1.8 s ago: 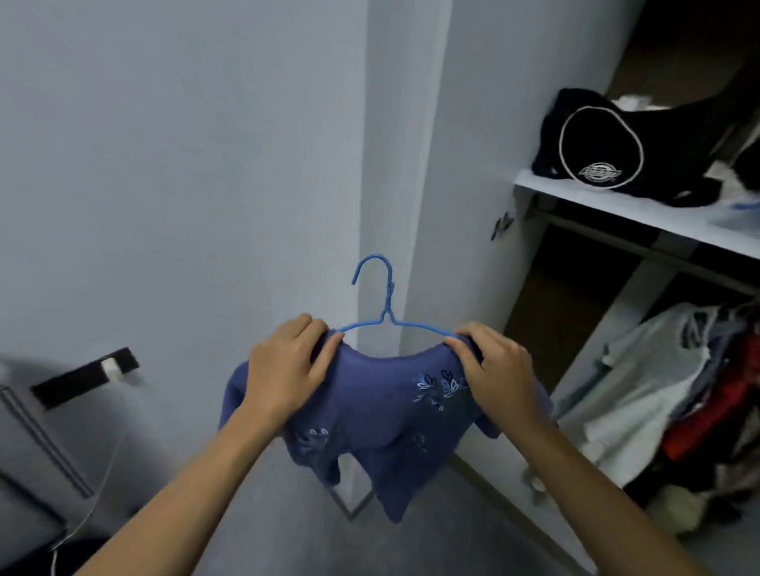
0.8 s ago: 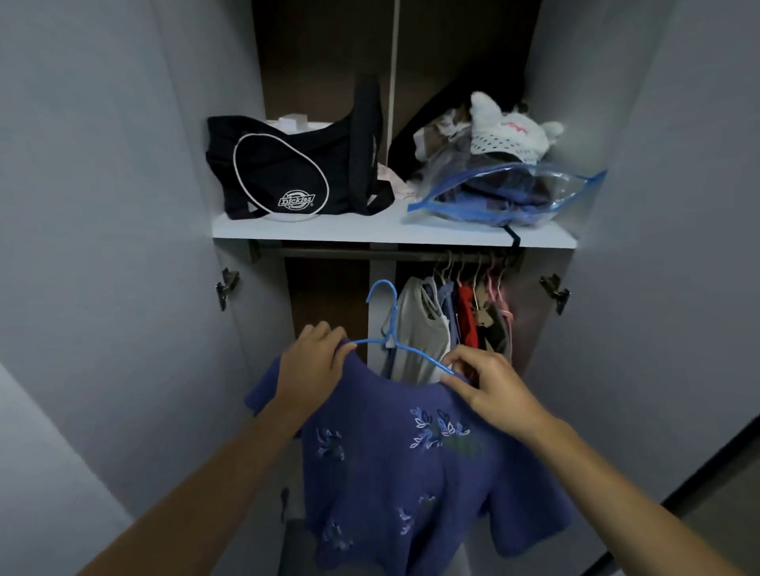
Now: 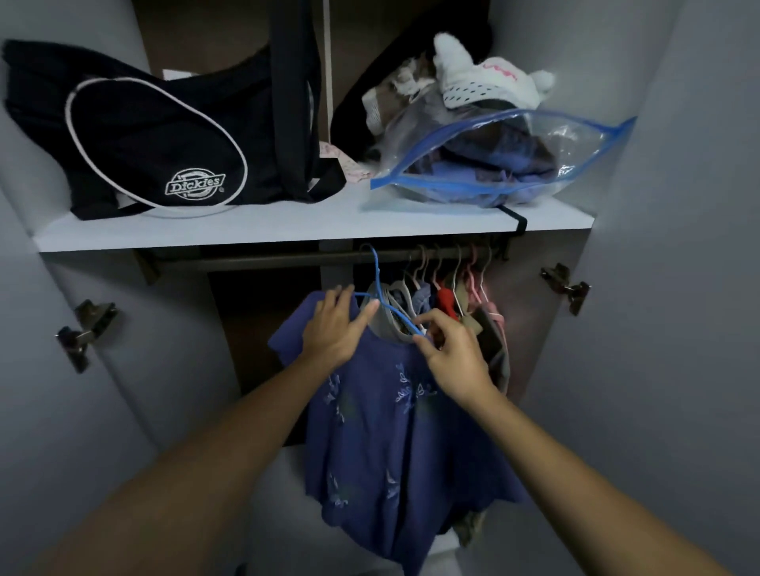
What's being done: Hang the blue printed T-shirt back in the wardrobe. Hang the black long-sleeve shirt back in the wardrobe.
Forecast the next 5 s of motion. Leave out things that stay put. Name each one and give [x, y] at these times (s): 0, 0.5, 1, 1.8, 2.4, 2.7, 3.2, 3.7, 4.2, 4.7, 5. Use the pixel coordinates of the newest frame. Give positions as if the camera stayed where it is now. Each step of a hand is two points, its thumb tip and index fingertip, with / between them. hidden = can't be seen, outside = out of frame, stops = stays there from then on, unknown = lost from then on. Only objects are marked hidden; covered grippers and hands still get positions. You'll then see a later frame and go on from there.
blue printed T-shirt on blue hanger: [386, 428] [383, 382] [391, 374] [415, 394] stops
left hand: [375, 303]/[350, 287] [392, 275]/[378, 270] [399, 277]/[387, 281] [379, 333]/[355, 321] unknown
right hand: [416, 337]/[414, 328] [410, 308]/[410, 299] [415, 315]/[415, 307] [425, 357]/[435, 331] outside unknown

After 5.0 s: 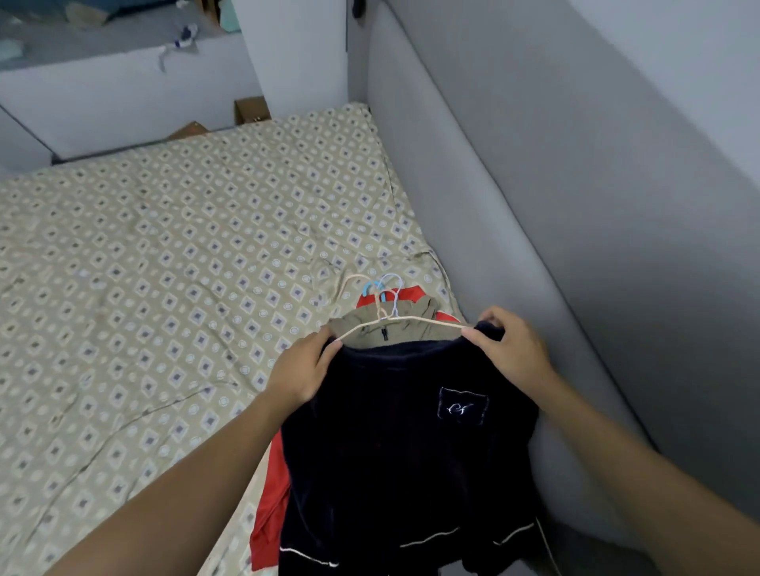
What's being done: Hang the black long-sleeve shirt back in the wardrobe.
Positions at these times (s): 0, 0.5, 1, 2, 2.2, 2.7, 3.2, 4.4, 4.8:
black long-sleeve shirt on cream hanger: [404, 451] [339, 572] outside hidden hidden hidden hidden hidden hidden
left hand: [339, 340]/[338, 348] [291, 466]/[298, 480] unknown
right hand: [462, 331]/[481, 334] outside unknown

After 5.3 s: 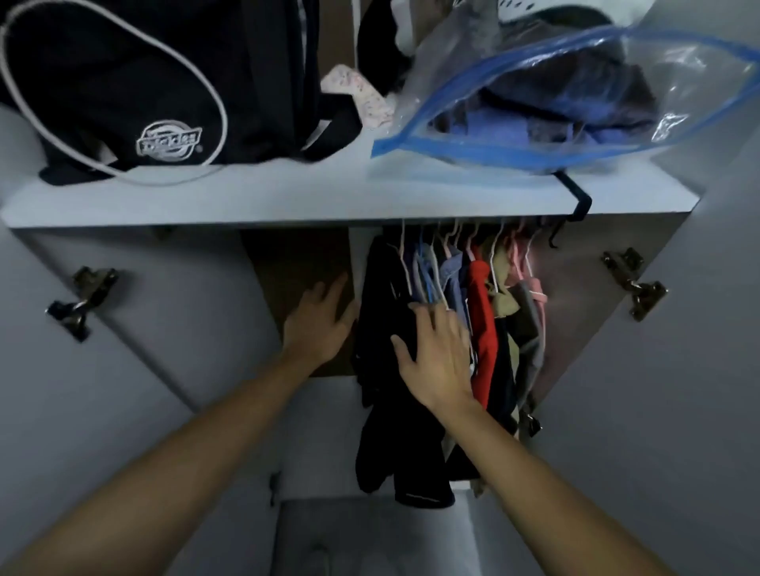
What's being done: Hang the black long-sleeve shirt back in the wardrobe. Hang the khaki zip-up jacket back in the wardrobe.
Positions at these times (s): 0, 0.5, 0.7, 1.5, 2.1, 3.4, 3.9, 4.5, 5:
left hand: [356, 300]/[344, 273] outside outside unknown
right hand: [398, 336]/[414, 310] outside/[171, 572] outside unknown

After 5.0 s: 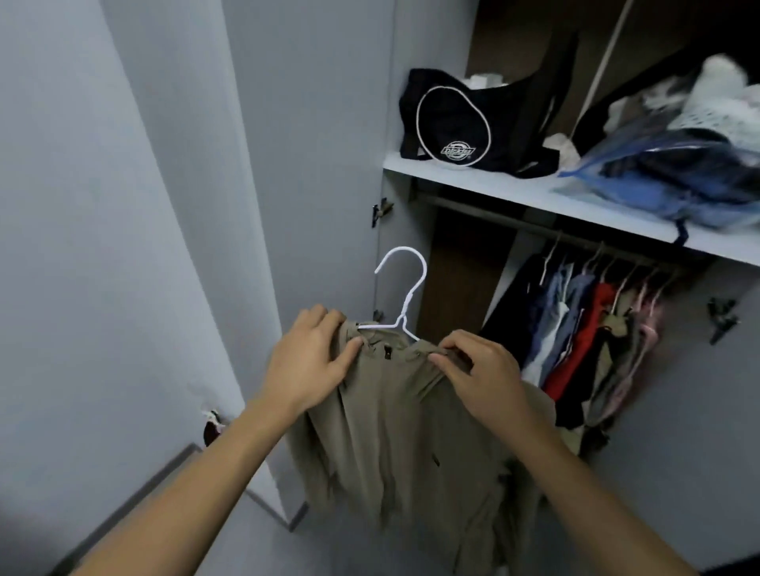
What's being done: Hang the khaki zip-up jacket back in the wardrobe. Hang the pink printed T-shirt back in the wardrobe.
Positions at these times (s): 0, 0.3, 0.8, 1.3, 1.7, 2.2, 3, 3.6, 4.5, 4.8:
khaki zip-up jacket on white hanger: [410, 445] [451, 443] [463, 424] [472, 404] [490, 392] [500, 376] [500, 391] [493, 393] [490, 356] [490, 356]
left hand: [359, 338]/[343, 333] [431, 310]/[417, 304] [481, 281]/[458, 284] [493, 266]/[476, 267] [509, 258]/[498, 252] [532, 246]/[524, 243] [534, 257]/[524, 259] [539, 263]/[531, 256] [342, 367]/[333, 340] [104, 521]/[76, 486]
right hand: [432, 352]/[441, 360] [480, 332]/[485, 338] [505, 315]/[509, 322] [513, 304]/[519, 309] [512, 285]/[518, 291] [523, 270]/[530, 277] [525, 280]/[531, 281] [512, 293]/[530, 278] [379, 362]/[386, 337] [165, 476]/[161, 436]

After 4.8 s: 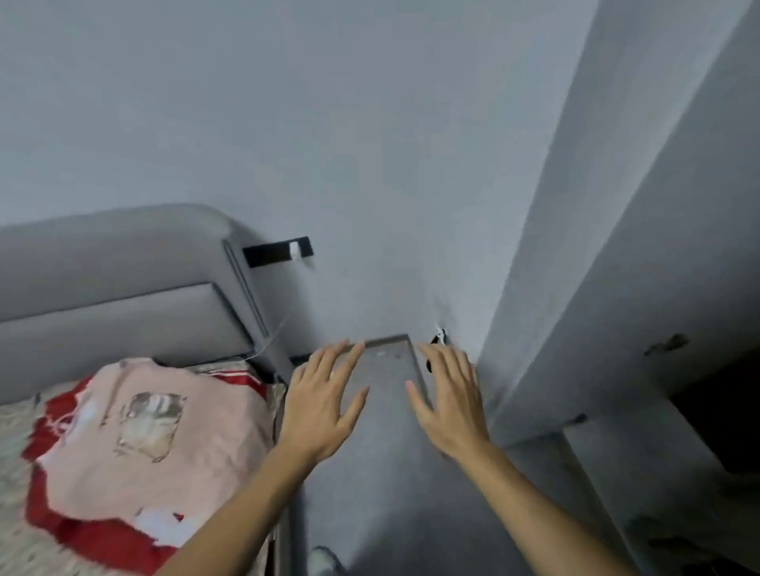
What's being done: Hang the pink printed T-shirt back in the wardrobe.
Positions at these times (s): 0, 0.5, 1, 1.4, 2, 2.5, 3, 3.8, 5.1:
pink printed T-shirt on pink hanger: [154, 439] [154, 439] [154, 439] [155, 424] [123, 415] [84, 399] [316, 383] outside outside
left hand: [365, 384]/[359, 344] [90, 411]/[72, 393] [14, 424]/outside [54, 442]/[41, 459] [26, 427]/[31, 433] [23, 347]/[16, 362] [272, 300]/[255, 304] outside outside
right hand: [411, 380]/[420, 345] [174, 365]/[173, 332] [77, 361]/[69, 348] [102, 387]/[89, 381] [79, 364]/[81, 359] [130, 308]/[140, 308] [391, 332]/[401, 345] outside outside

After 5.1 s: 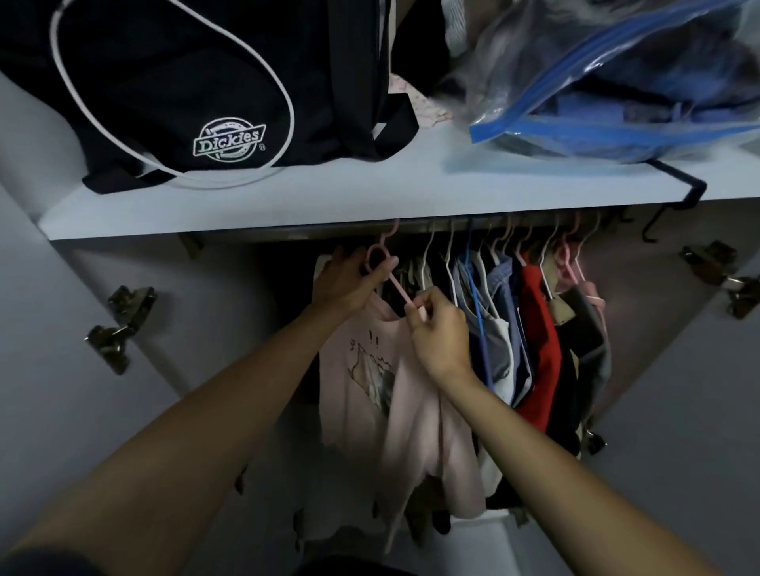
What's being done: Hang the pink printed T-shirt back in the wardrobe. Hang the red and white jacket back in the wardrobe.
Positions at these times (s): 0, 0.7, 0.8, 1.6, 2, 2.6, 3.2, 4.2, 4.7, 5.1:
pink printed T-shirt on pink hanger: [386, 410] [405, 383] [407, 382] [447, 362] [467, 359] [484, 378] [484, 378] hidden hidden hidden
left hand: [395, 259]/[374, 258] [412, 263]/[408, 259] [417, 265]/[415, 264] [495, 263]/[482, 250] [506, 267]/[491, 248] [387, 411]/[344, 357] unknown
right hand: [410, 307]/[413, 312] [430, 320]/[432, 309] [432, 321]/[438, 306] [491, 309]/[502, 280] [509, 313]/[522, 280] [461, 411]/[457, 359] unknown

